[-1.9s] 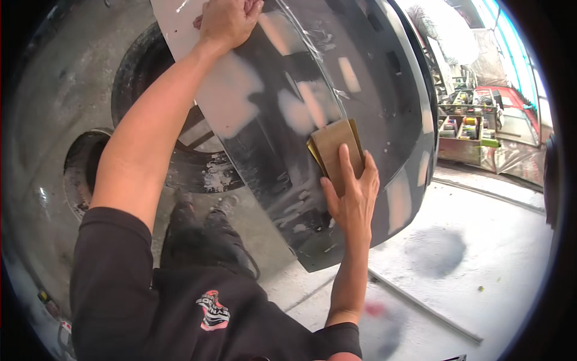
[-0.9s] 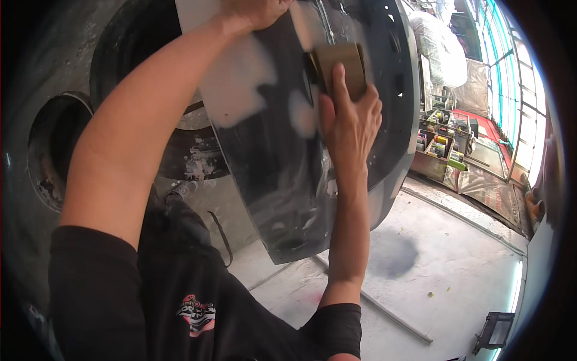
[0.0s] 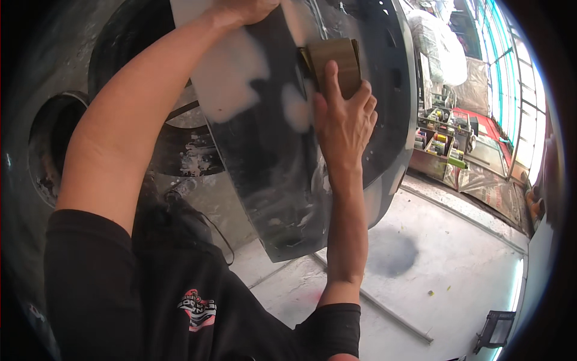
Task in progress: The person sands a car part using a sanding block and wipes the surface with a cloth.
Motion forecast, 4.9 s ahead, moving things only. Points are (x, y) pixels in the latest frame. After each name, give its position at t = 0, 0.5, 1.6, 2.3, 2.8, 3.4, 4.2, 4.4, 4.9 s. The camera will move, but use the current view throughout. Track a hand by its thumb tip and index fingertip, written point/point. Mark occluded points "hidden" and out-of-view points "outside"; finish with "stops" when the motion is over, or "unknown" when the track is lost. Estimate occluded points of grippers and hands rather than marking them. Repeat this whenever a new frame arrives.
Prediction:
sanding block wrapped in brown sandpaper: (337, 79) (333, 103) (343, 81) (339, 126) (342, 106) (341, 81) (341, 84) (334, 117) (338, 124)
right hand: (325, 102)/(336, 64) (318, 124)/(327, 88) (325, 98)/(337, 62) (322, 141)/(333, 112) (324, 122)/(337, 87) (326, 99)/(335, 65) (323, 105)/(336, 69) (318, 128)/(329, 95) (320, 134)/(333, 100)

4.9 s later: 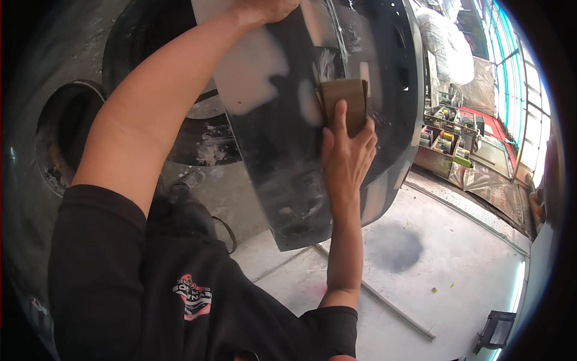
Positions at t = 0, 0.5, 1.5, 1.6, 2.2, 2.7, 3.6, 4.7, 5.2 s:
sanding block wrapped in brown sandpaper: (345, 116) (344, 133) (350, 81) (348, 79) (340, 113) (348, 95) (349, 75) (315, 201) (320, 193)
crumpled pink cloth: hidden hidden hidden hidden hidden hidden hidden (304, 76) (275, 13)
left hand: outside outside outside outside outside outside outside (326, 97)/(327, 91) (306, 28)/(305, 22)
right hand: (329, 125)/(340, 92) (327, 143)/(338, 116) (332, 100)/(341, 69) (332, 102)/(341, 70) (324, 122)/(335, 93) (330, 108)/(343, 78) (332, 95)/(342, 64) (289, 201)/(316, 190) (302, 199)/(319, 182)

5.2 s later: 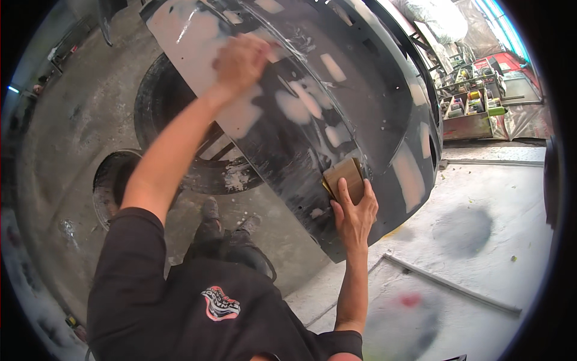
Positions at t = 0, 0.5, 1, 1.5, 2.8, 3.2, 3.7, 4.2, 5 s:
sanding block wrapped in brown sandpaper: (349, 190) (336, 83) (332, 77) (334, 74) (328, 96) (332, 109) (329, 102) (327, 88) (328, 106)
crumpled pink cloth: (243, 54) (224, 42) (219, 48) hidden (217, 48) (220, 49) stops
left hand: (271, 54)/(268, 50) (241, 33)/(234, 29) (240, 32)/(234, 30) (240, 31)/(233, 29) (238, 33)/(229, 29) stops
right hand: (336, 202)/(342, 179) (329, 105)/(319, 74) (327, 99)/(314, 69) (329, 94)/(315, 65) (317, 109)/(308, 81) (321, 121)/(310, 94) (318, 111)/(307, 85) (316, 102)/(306, 75) (316, 116)/(307, 89)

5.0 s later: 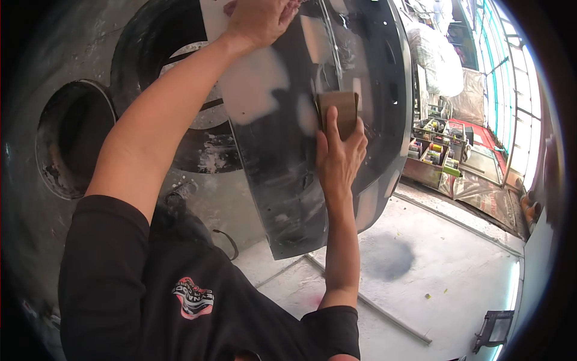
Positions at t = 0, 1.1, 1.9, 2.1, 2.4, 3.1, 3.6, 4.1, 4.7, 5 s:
sanding block wrapped in brown sandpaper: (340, 127) (351, 125) (339, 127) (320, 202) (309, 213) (308, 212) (340, 212) (333, 201) (314, 196) (276, 204)
crumpled pink cloth: (266, 9) hidden (266, 5) (271, 4) (306, 90) (303, 37) (319, 183) (311, 196) (337, 213) (304, 195)
left hand: (291, 7)/outside (295, 4)/outside (292, 6)/outside (295, 9)/outside (323, 112)/(327, 106) (312, 52)/(315, 44) (325, 199)/(336, 190) (323, 205)/(324, 186) (320, 206)/(300, 179) (276, 214)/(272, 184)
right hand: (321, 128)/(330, 102) (331, 129)/(341, 103) (324, 136)/(335, 110) (303, 204)/(317, 187) (286, 208)/(308, 196) (290, 202)/(314, 194) (339, 202)/(361, 196) (348, 197)/(353, 180) (353, 213)/(358, 190) (298, 207)/(299, 198)

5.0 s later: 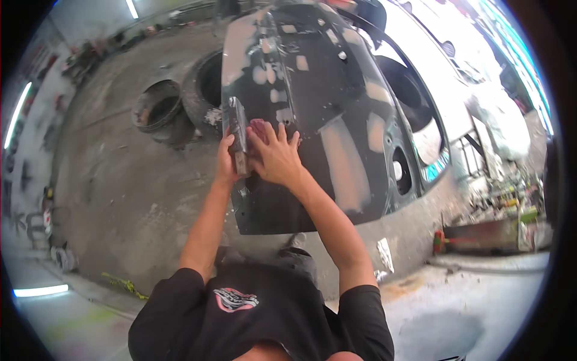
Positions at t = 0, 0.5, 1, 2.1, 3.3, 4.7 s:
sanding block wrapped in brown sandpaper: (238, 137) (248, 119) (267, 111) (259, 99) (254, 83) (253, 87)
crumpled pink cloth: (261, 132) (350, 83) (343, 67) (340, 68) (339, 68) (337, 64)
left hand: (232, 136)/(238, 121) (258, 120)/(239, 99) (285, 116)/(262, 98) (271, 93)/(259, 81) (266, 79)/(254, 70) (268, 80)/(256, 70)
right hand: (263, 153)/(255, 131) (346, 89)/(346, 79) (343, 74)/(340, 63) (342, 75)/(340, 68) (341, 73)/(338, 68) (339, 69)/(338, 66)

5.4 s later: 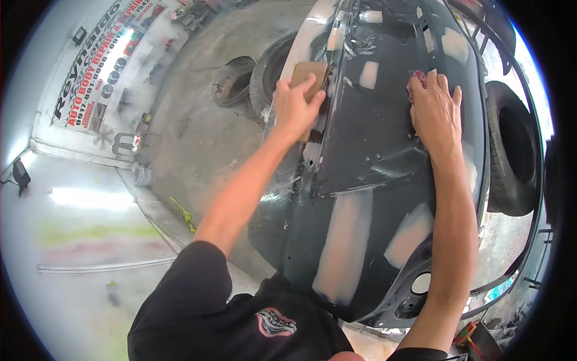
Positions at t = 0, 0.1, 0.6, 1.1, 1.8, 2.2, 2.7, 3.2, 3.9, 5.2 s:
sanding block wrapped in brown sandpaper: (306, 95) (296, 86) (295, 75) (302, 77) (300, 71) (297, 71) (301, 99) (296, 96) (300, 86) (305, 85)
left hand: (321, 91)/(311, 73) (314, 83)/(304, 65) (314, 77)/(303, 61) (320, 76)/(309, 62) (317, 64)/(304, 51) (316, 70)/(306, 56) (315, 95)/(305, 78) (313, 91)/(303, 75) (313, 79)/(304, 66) (318, 79)/(307, 66)

